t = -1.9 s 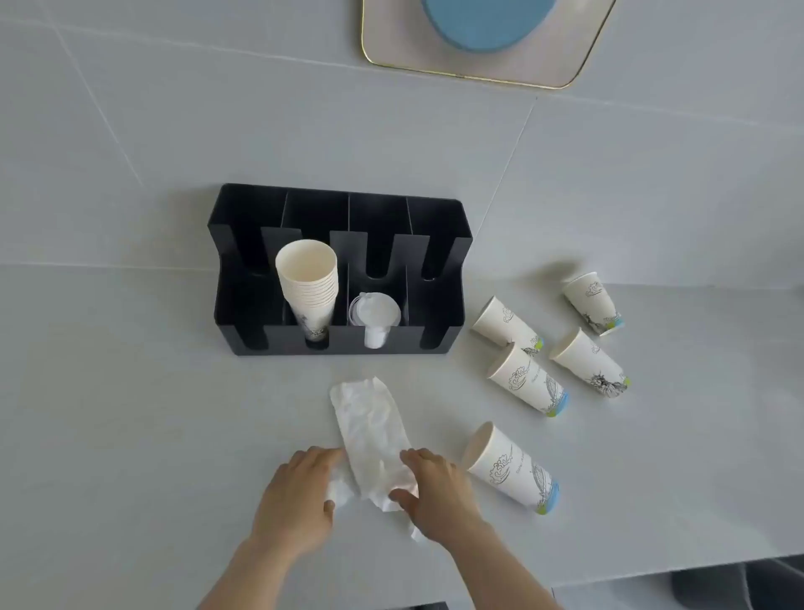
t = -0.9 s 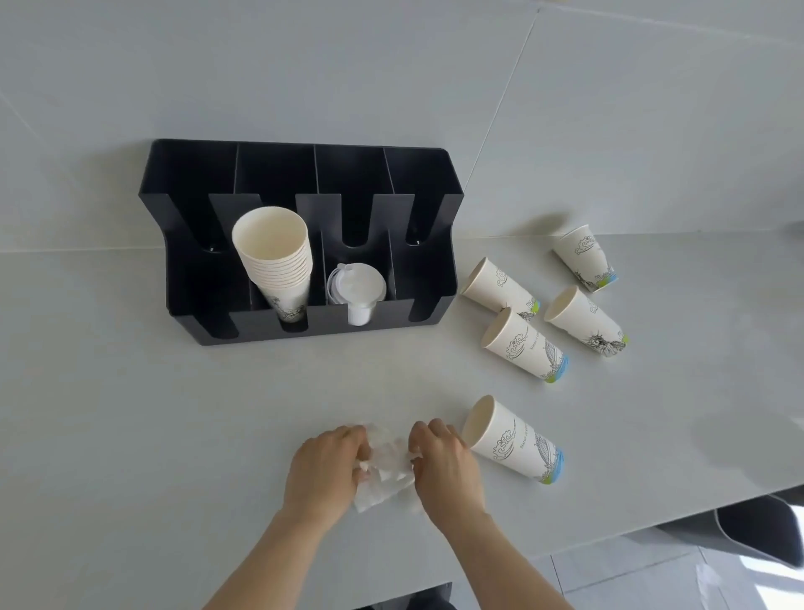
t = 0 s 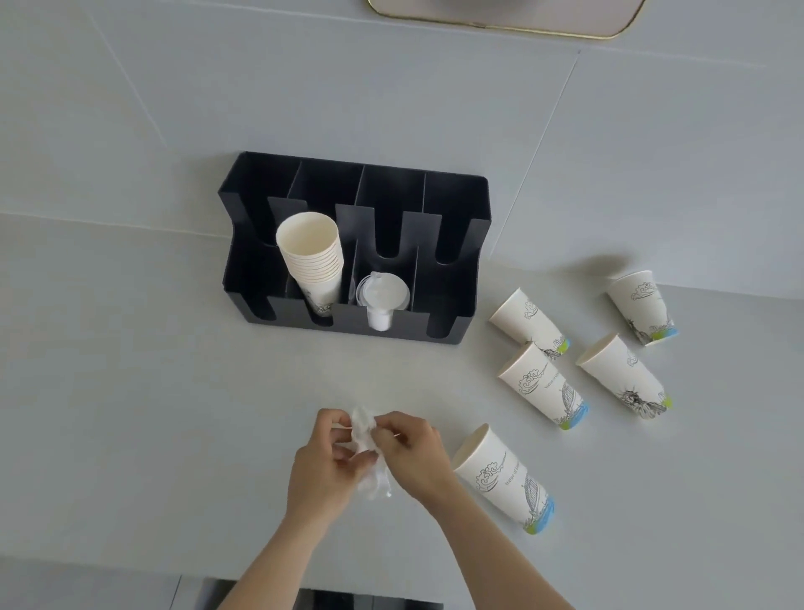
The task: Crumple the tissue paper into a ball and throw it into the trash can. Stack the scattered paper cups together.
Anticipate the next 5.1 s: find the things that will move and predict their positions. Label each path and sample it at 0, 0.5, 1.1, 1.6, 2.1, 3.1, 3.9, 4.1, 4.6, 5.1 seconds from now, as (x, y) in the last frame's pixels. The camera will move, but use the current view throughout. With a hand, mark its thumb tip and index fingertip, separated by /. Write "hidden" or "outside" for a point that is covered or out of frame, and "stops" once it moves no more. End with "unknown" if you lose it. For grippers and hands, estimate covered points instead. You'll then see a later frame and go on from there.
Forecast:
white tissue paper: (367, 447) (299, 515) outside outside outside outside hidden hidden hidden hidden
white printed paper cup: (504, 478) (504, 478) (504, 478) (504, 478) (504, 478) (504, 478) (504, 478) (504, 478) (511, 481) (483, 406)
left hand: (380, 452)/(356, 430) (298, 509)/(285, 500) outside outside outside outside (365, 435)/(352, 386) (452, 430)/(433, 379) (512, 428)/(447, 414) (500, 405)/(468, 348)
right hand: (378, 434)/(363, 436) (297, 498)/(296, 496) outside outside outside outside (441, 447)/(455, 409) (516, 430)/(529, 396) (528, 384)/(545, 339) (519, 399)/(533, 363)

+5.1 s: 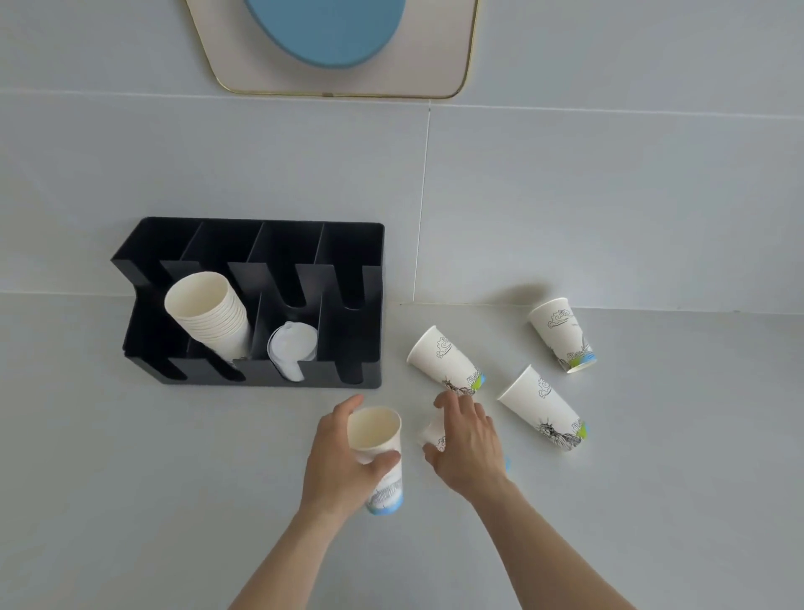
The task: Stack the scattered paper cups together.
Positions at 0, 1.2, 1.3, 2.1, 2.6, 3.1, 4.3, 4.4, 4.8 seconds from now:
white printed paper cup: (379, 458) (367, 483) (368, 482) (369, 478) (370, 474) (370, 476) hidden hidden (374, 465)
white printed paper cup: (440, 435) (381, 449) (381, 447) (383, 441) (375, 454) hidden hidden hidden hidden
white printed paper cup: (445, 361) (445, 361) (445, 361) (428, 364) (391, 396) (386, 439) (392, 432) (392, 432) hidden
white printed paper cup: (543, 407) (543, 407) (543, 407) (543, 407) (543, 407) (543, 407) (474, 360) (454, 345) (395, 420)
left hand: (394, 456)/(364, 397) (399, 486)/(365, 411) (402, 486)/(367, 411) (403, 484)/(372, 408) (407, 476)/(373, 410) (410, 478)/(365, 397) (415, 470)/(377, 397) stops
right hand: (426, 445)/(439, 405) (374, 474)/(393, 411) (392, 428)/(414, 385) (414, 369)/(443, 334) (375, 441)/(401, 360) (378, 465)/(395, 389) (458, 369)/(494, 311) (440, 366)/(477, 296) (384, 457)/(403, 369)

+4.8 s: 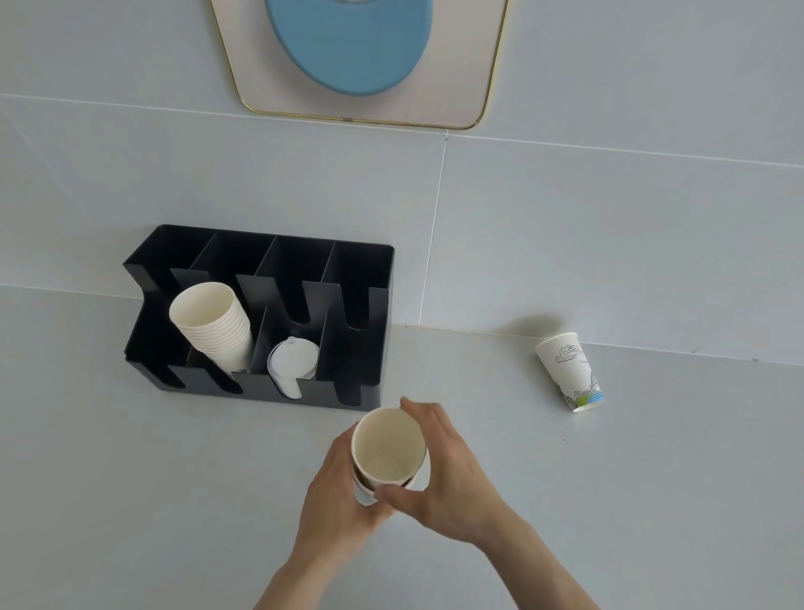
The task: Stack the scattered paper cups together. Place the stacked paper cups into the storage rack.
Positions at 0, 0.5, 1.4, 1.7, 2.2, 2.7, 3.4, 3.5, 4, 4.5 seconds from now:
white printed paper cup: (364, 496) (369, 498) hidden hidden (380, 484) (401, 483) (391, 487) (387, 484) (274, 401) (115, 267)
white printed paper cup: (569, 371) (569, 371) (547, 380) (499, 386) (397, 419) (394, 444) (393, 446) (389, 439) (283, 342) (134, 193)
left hand: (405, 501)/(373, 426) (411, 501)/(375, 417) (417, 497)/(385, 413) (418, 488)/(383, 408) (414, 485)/(381, 420) (390, 479)/(358, 422) (355, 447)/(367, 458) (350, 440)/(362, 451) (249, 335)/(261, 349) (98, 179)/(112, 202)
right hand: (374, 490)/(401, 397) (386, 478)/(405, 410) (535, 380)/(575, 364) (492, 382)/(509, 356) (387, 461)/(412, 384) (422, 437)/(431, 412) (432, 447)/(417, 450) (428, 442)/(413, 445) (324, 343)/(310, 353) (164, 189)/(175, 213)

